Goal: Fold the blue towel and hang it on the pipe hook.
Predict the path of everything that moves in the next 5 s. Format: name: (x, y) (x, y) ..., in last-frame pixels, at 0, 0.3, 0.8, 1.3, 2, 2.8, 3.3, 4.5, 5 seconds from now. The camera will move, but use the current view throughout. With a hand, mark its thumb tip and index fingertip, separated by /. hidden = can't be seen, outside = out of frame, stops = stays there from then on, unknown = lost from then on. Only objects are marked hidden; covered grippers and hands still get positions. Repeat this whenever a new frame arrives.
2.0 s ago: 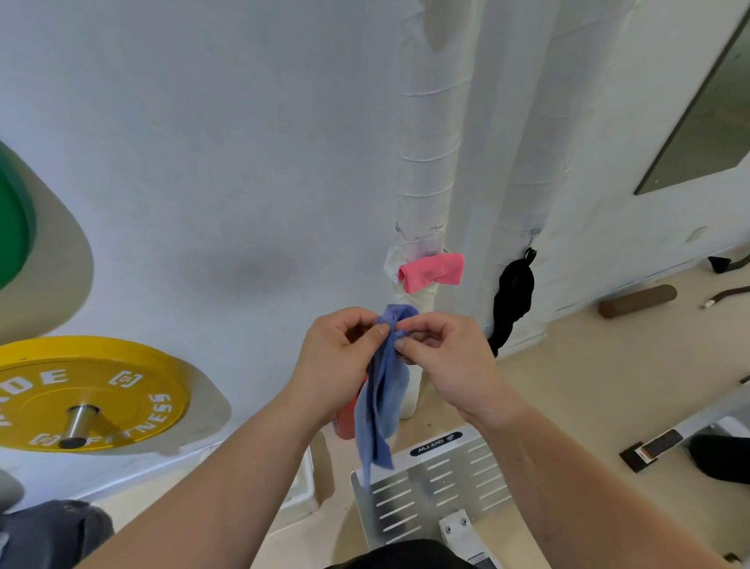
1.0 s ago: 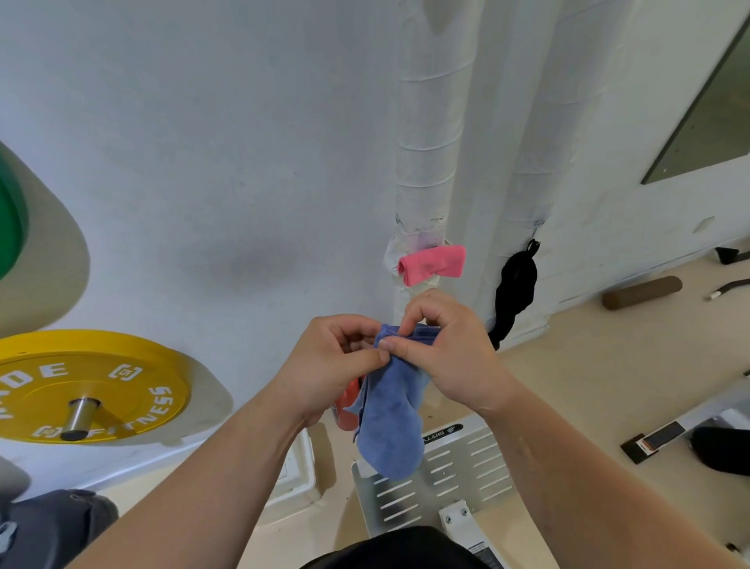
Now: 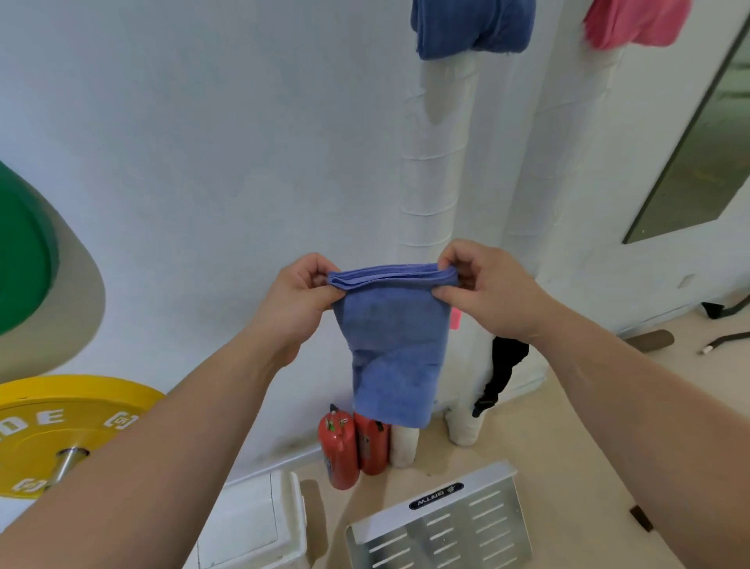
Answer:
blue towel: (395, 340) (401, 361) (388, 362) (405, 386) (379, 373) (398, 377) (396, 383) (411, 358) (428, 302)
left hand: (335, 296)/(340, 286) (342, 293)/(364, 284) (334, 325)/(348, 315) (395, 312)/(396, 318) (310, 310)/(313, 317) (384, 361)/(395, 349) (387, 372)/(401, 348) (388, 357)/(383, 328) (403, 304)/(394, 295)
right hand: (440, 291)/(444, 276) (441, 286)/(431, 272) (415, 309)/(418, 307) (405, 360)/(405, 335) (435, 415)/(437, 407) (408, 355)/(413, 349) (411, 368)/(403, 346) (440, 357)/(428, 330) (452, 305)/(458, 293)

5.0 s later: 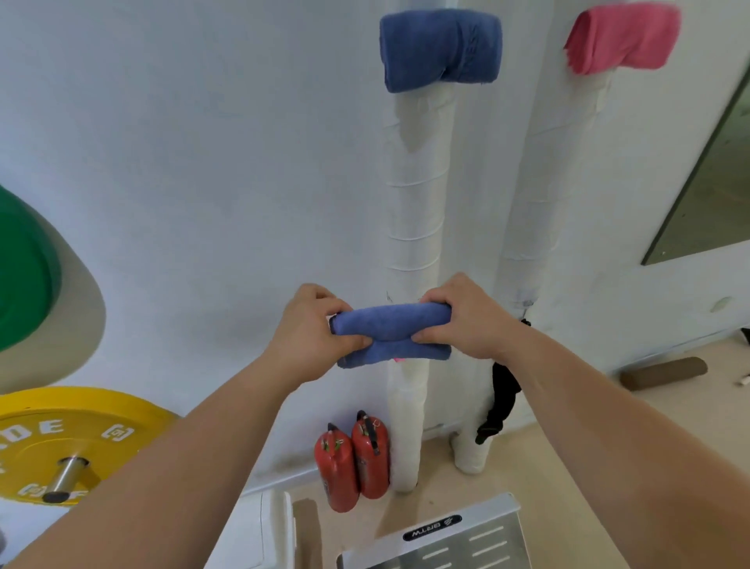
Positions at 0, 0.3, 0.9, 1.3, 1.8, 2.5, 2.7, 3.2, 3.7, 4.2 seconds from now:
blue towel: (391, 332) (357, 274) (332, 219) (361, 109) outside outside outside outside outside outside
left hand: (365, 334)/(357, 324) (326, 269)/(323, 268) (313, 225)/(303, 200) (339, 120)/(323, 90) outside outside outside outside outside outside
right hand: (416, 336)/(423, 324) (384, 263)/(391, 246) (371, 199)/(375, 192) (402, 110)/(418, 63) outside outside outside outside outside outside

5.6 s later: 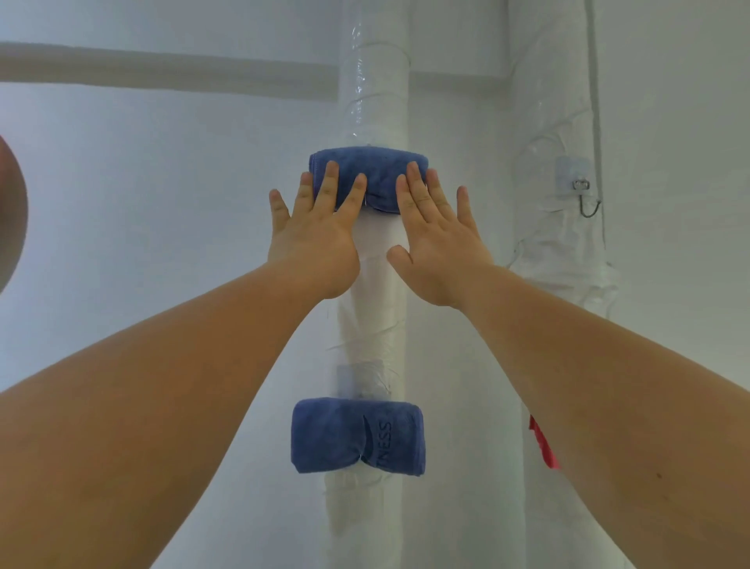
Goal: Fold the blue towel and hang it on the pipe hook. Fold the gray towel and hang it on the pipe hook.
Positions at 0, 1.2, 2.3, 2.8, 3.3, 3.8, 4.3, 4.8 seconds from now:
left hand: (341, 240)/(356, 169) outside/(266, 547) unknown
right hand: (395, 242)/(407, 176) outside unknown

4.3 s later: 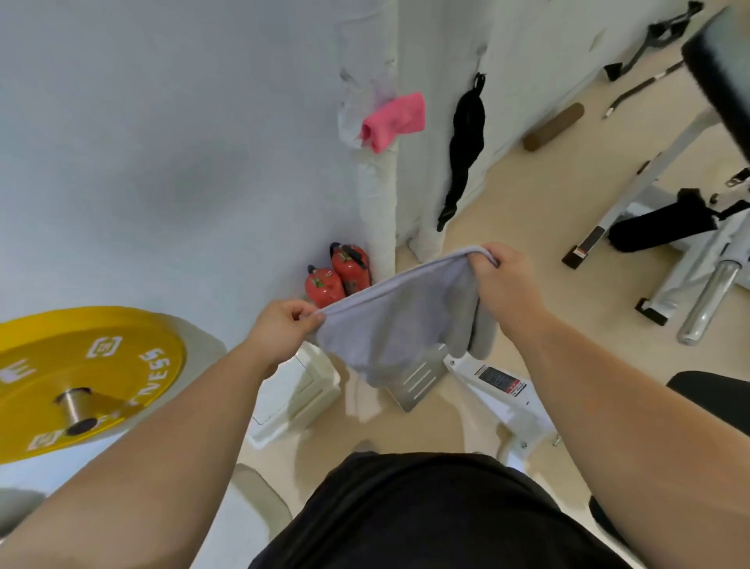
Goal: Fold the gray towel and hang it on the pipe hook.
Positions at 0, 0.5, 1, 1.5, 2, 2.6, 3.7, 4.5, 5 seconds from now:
gray towel: (401, 317) (330, 329) (289, 323) (289, 325) (280, 344) (281, 294) (238, 335) (236, 334) (244, 300)
left hand: (322, 315)/(317, 329) (303, 287)/(313, 269) (271, 281)/(273, 291) (225, 277)/(227, 285) (282, 278)/(280, 285) (267, 273)/(267, 280) (239, 279)/(240, 267) (248, 279)/(249, 272) (194, 224)/(196, 223)
right hand: (478, 257)/(483, 274) (347, 296)/(359, 309) (306, 320)/(329, 316) (342, 293)/(352, 298) (296, 292)/(318, 283) (296, 251)/(276, 246) (243, 278)/(253, 283) (248, 281)/(263, 281) (317, 309)/(320, 311)

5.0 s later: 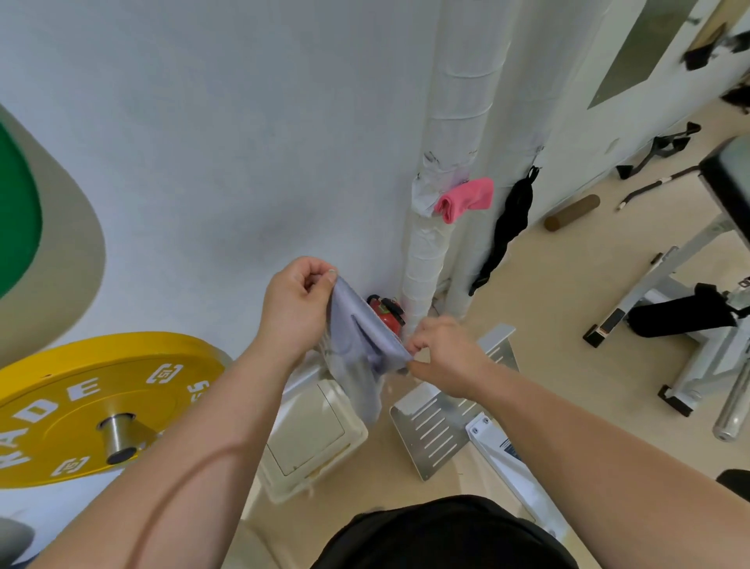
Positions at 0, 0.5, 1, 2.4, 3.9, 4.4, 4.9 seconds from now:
gray towel: (360, 347) (339, 336) (369, 318) (565, 320) (608, 283) (620, 273) (572, 263)
left hand: (329, 273)/(337, 273) (275, 240)/(283, 240) (257, 253)/(266, 254) (551, 265)/(559, 269) (533, 246)/(545, 240) (614, 248)/(602, 242) (575, 203)/(566, 209)
right hand: (413, 363)/(414, 365) (420, 369)/(433, 365) (462, 275)/(482, 285) (555, 280)/(564, 270) (626, 220)/(636, 189) (611, 232)/(615, 217) (584, 298)/(567, 285)

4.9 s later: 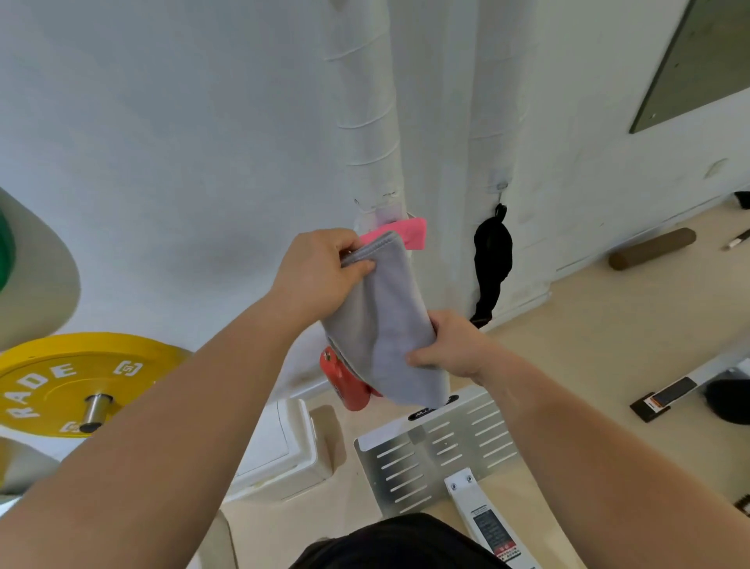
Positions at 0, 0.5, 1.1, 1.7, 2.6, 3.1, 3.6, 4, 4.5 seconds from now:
gray towel: (384, 323) (377, 335) (393, 360) (391, 362) (404, 322) (361, 307) (319, 277) (306, 231) (395, 81)
left hand: (368, 261)/(356, 266) (310, 283)/(305, 289) (377, 335)/(394, 329) (374, 348)/(402, 322) (379, 328)/(359, 281) (338, 308)/(338, 283) (293, 283)/(288, 254) (286, 242)/(276, 217) (361, 104)/(330, 35)
right hand: (412, 361)/(410, 344) (450, 362)/(462, 370) (400, 334)/(401, 328) (401, 344)/(401, 299) (443, 307)/(435, 302) (378, 328)/(382, 290) (336, 275)/(346, 249) (326, 206)/(343, 187) (439, 67)/(434, 43)

